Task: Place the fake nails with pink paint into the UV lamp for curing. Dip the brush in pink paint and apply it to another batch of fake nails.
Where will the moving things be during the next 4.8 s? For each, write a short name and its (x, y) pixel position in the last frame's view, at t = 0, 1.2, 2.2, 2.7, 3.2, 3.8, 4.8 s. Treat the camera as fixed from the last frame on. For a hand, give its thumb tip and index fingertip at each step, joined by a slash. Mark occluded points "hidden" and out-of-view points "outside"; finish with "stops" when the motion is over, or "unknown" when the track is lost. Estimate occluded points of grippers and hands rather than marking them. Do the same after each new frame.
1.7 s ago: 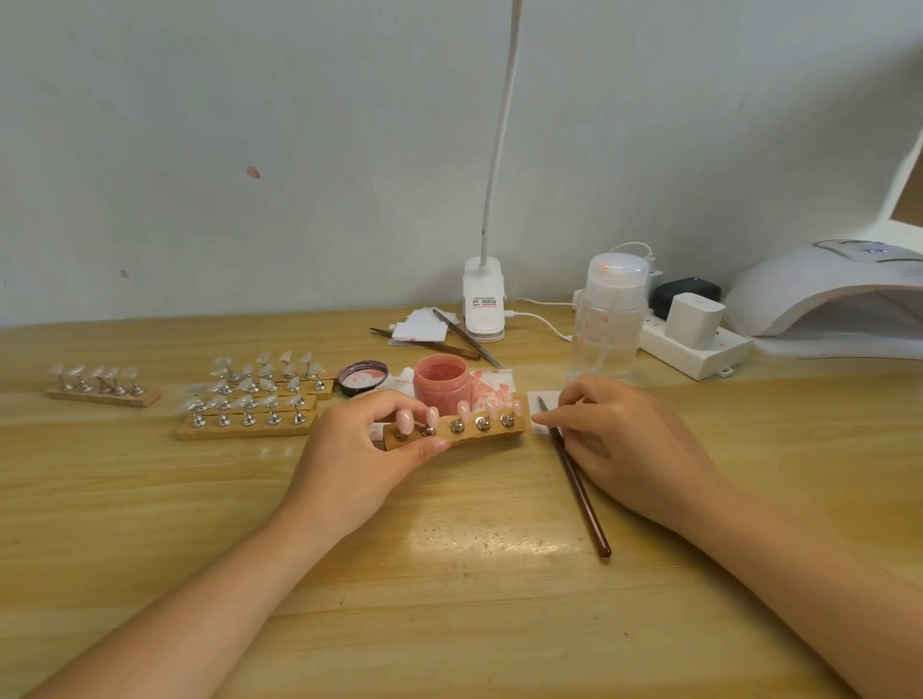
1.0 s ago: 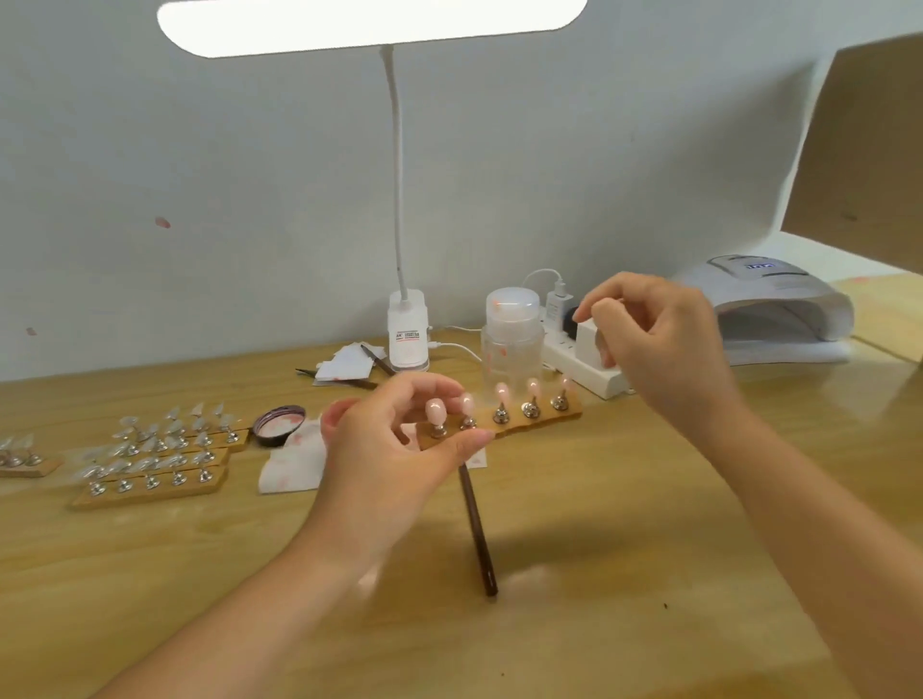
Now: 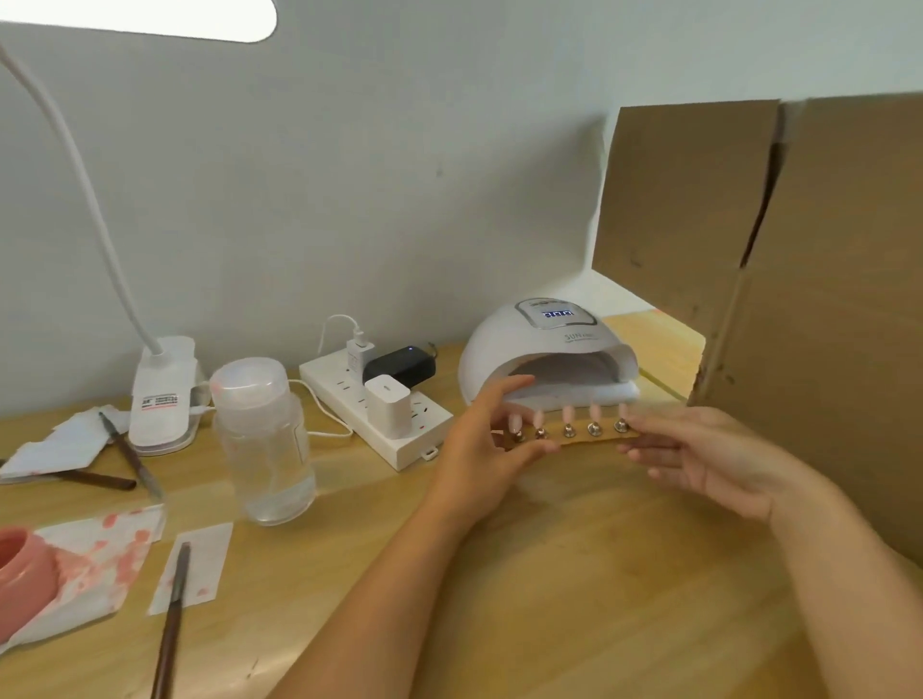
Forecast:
wooden stand with pink painted nails: (568, 432) (564, 381) (557, 371) stops
left hand: (559, 444)/(542, 378) (496, 412)/(505, 379) (490, 415)/(503, 387) unknown
right hand: (619, 424)/(604, 426) (567, 382)/(568, 383) (557, 301)/(541, 286) unknown

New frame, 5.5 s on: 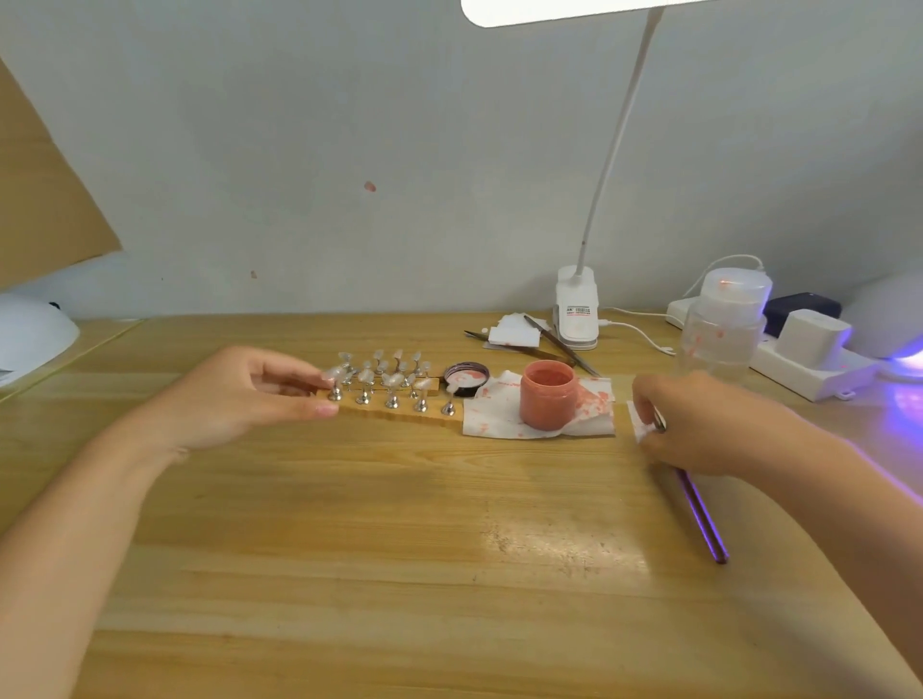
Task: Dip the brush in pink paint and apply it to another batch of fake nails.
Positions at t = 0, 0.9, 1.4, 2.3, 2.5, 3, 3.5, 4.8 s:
wooden stand with clear nail tips: (392, 408) (587, 456) (582, 459) (575, 461) stops
brown-handled nail brush: (688, 486) (713, 317) (629, 293) (646, 308) (653, 310) (655, 312) (695, 309) (672, 486)
fake nail tip on metal peg: (448, 404) (649, 443) (635, 449) stops
fake nail tip on metal peg: (421, 399) (620, 441) (606, 448) stops
left hand: (338, 411)/(344, 383) (548, 456)/(545, 432) (551, 463)/(550, 436) (531, 453)/(538, 438) (528, 450)/(535, 441) (528, 451)/(532, 442) (527, 451)/(527, 449) (534, 443)/(536, 438)
right hand: (629, 422)/(631, 413) (684, 251)/(610, 306) (554, 298)/(592, 329) (579, 297)/(618, 331) (593, 294)/(627, 330) (596, 295)/(626, 333) (630, 277)/(648, 325) (605, 410)/(559, 449)

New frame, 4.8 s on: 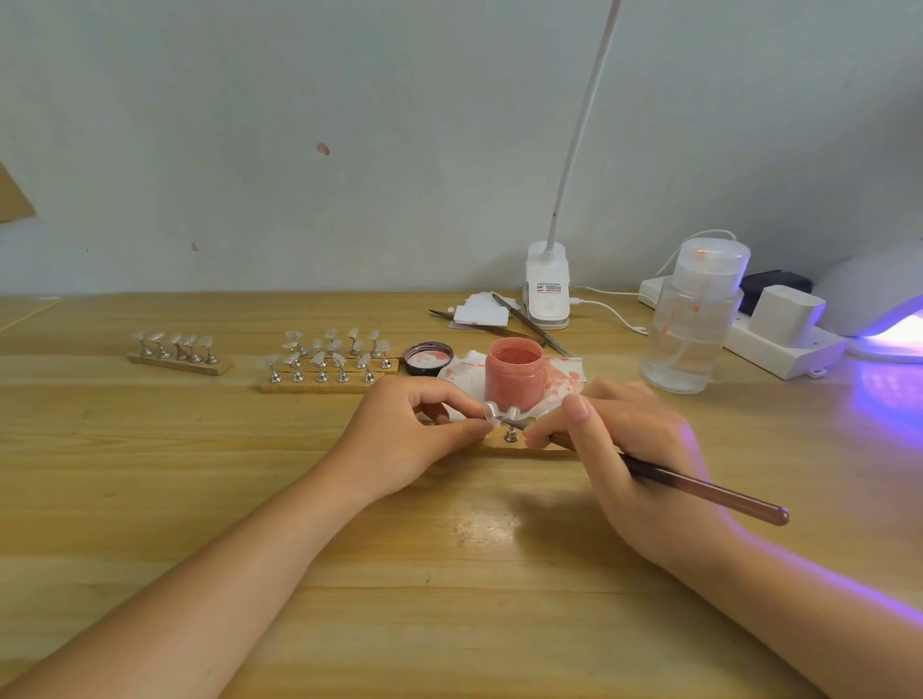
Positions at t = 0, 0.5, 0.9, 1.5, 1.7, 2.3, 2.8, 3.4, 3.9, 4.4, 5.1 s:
brown-handled nail brush: (646, 470) (701, 423) (735, 403) (734, 401) (735, 402) (716, 454) (684, 466) (685, 467) (693, 465) (690, 464) (660, 463)
fake nail tip on metal peg: (606, 430) (606, 430) (606, 430) (610, 434) (614, 433) (514, 388) stops
left hand: (497, 426)/(498, 420) (490, 433)/(491, 425) (592, 440)/(574, 395) (631, 425)/(621, 426) (628, 421)/(632, 421) (522, 400)/(528, 380) (514, 398)/(525, 382) stops
right hand: (573, 386)/(523, 431) (670, 344)/(592, 371) (706, 323)/(633, 354) (706, 325)/(638, 352) (705, 326)/(638, 354) (662, 365)/(589, 407) (629, 373)/(555, 425) (631, 372)/(552, 416) (628, 368)/(559, 419) (629, 371)/(559, 427) (603, 374)/(550, 415)

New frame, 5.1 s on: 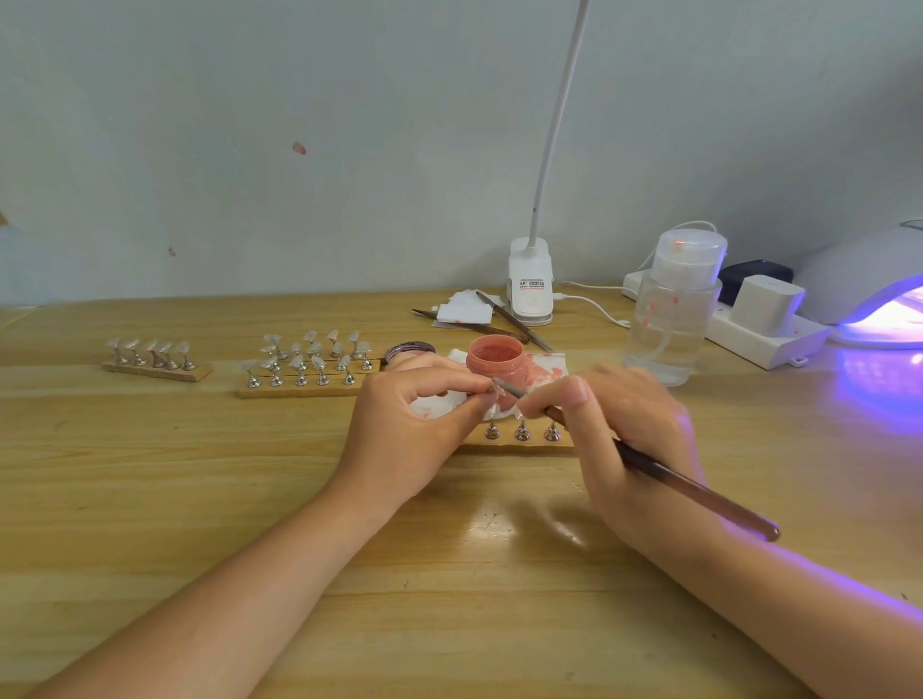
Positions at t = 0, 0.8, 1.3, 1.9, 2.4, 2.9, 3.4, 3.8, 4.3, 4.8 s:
brown-handled nail brush: (636, 458) (641, 466) (632, 462) (614, 460) (628, 469) (646, 473) (647, 464) (625, 460) (623, 461) (658, 458)
fake nail tip on metal peg: (492, 389) (488, 390) (487, 389) (482, 384) (480, 385) (481, 386) (483, 387) (486, 385) (485, 387) (475, 376)
left hand: (494, 395)/(504, 373) (490, 394)/(486, 390) (490, 397)/(488, 391) (506, 391)/(499, 391) (500, 391)/(486, 389) (495, 390)/(482, 393) (491, 390)/(485, 389) (492, 390)/(487, 388) (488, 392)/(488, 390) (494, 387)/(483, 372)
right hand: (577, 369)/(527, 412) (565, 378)/(514, 425) (559, 378)/(519, 419) (540, 400)/(521, 402) (568, 379)/(519, 418) (582, 375)/(524, 430) (588, 373)/(528, 433) (576, 375)/(526, 417) (570, 375)/(522, 416) (608, 370)/(545, 416)

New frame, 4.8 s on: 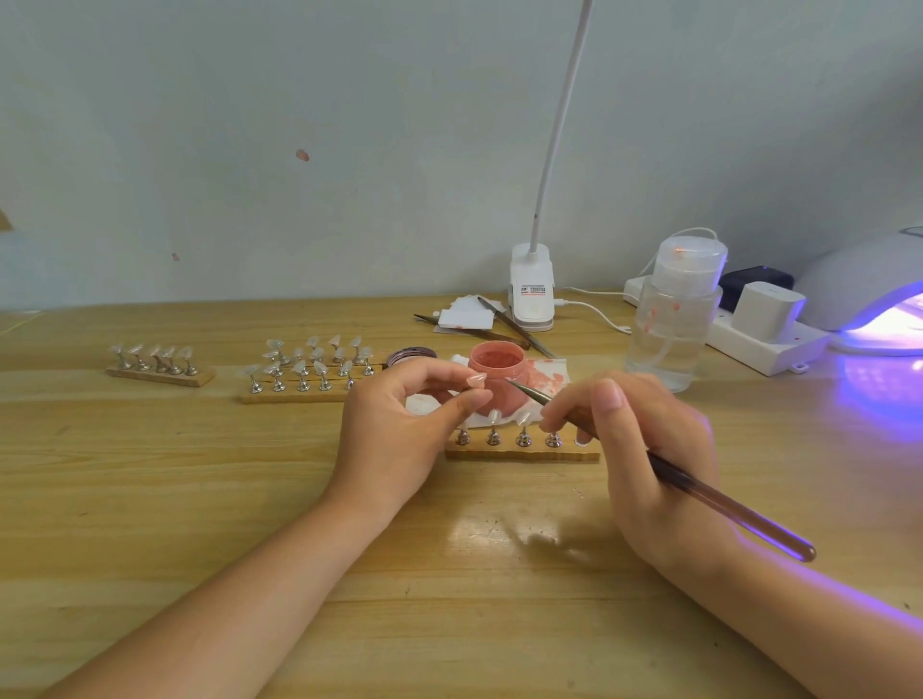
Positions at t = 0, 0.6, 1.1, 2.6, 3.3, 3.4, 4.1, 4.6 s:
brown-handled nail brush: (659, 466) (632, 468) (641, 468) (646, 465) (644, 462) (637, 460) (661, 455) (632, 466)
fake nail tip on metal peg: (477, 382) (486, 387) (488, 389) (494, 392) (492, 392) stops
left hand: (495, 393)/(485, 378) (497, 396)/(503, 383) (496, 395)/(504, 378) (495, 399)/(499, 372) (496, 400)/(502, 380) (494, 402)/(502, 381) (494, 397)/(495, 393) (493, 398)/(492, 389)
right hand: (609, 378)/(547, 423) (574, 384)/(525, 421) (589, 382)/(533, 424) (582, 376)/(531, 428) (594, 373)/(533, 417) (584, 375)/(529, 421) (610, 372)/(549, 417) (576, 384)/(529, 429)

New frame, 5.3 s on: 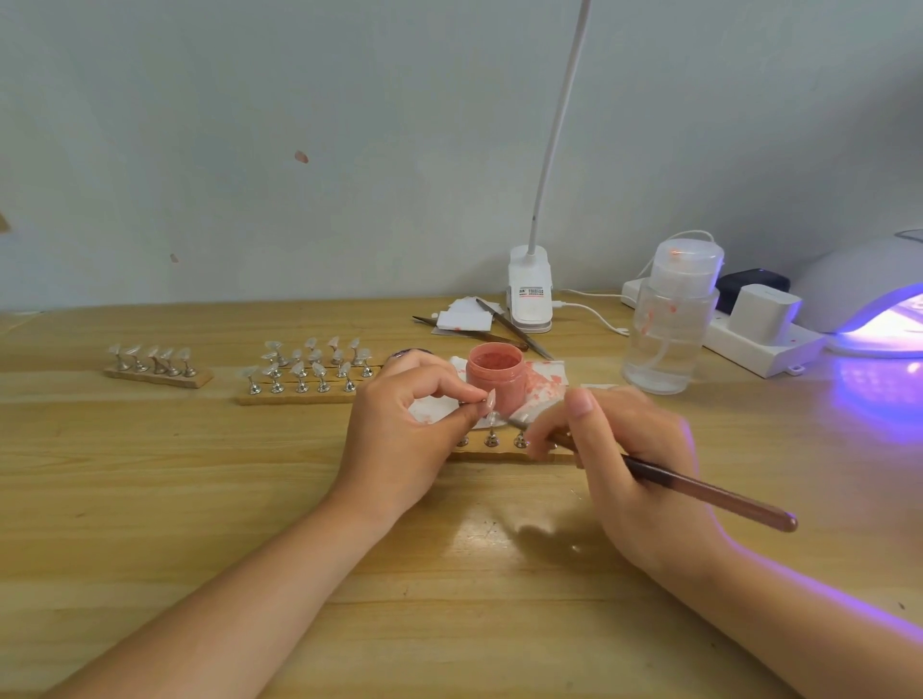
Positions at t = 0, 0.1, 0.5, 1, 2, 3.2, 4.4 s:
brown-handled nail brush: (650, 473) (630, 460) (642, 474) (636, 466) (593, 424) (633, 409) (621, 408)
fake nail tip on metal peg: (489, 402) (489, 401) (488, 400) (488, 398) (501, 396) (583, 434) (588, 427)
fake nail tip on metal peg: (552, 436) (552, 436) (552, 436) (552, 436) (552, 436) (552, 436) (558, 403)
left hand: (487, 401)/(489, 396) (486, 401)/(490, 393) (488, 400)/(488, 396) (488, 399)/(487, 395) (515, 407)/(509, 368) (564, 437)/(557, 377) (565, 404)/(573, 371)
right hand: (575, 388)/(530, 445) (571, 381)/(529, 431) (568, 390)/(527, 451) (568, 385)/(528, 440) (492, 422)/(532, 366) (574, 423)/(588, 400) (575, 435)/(582, 397)

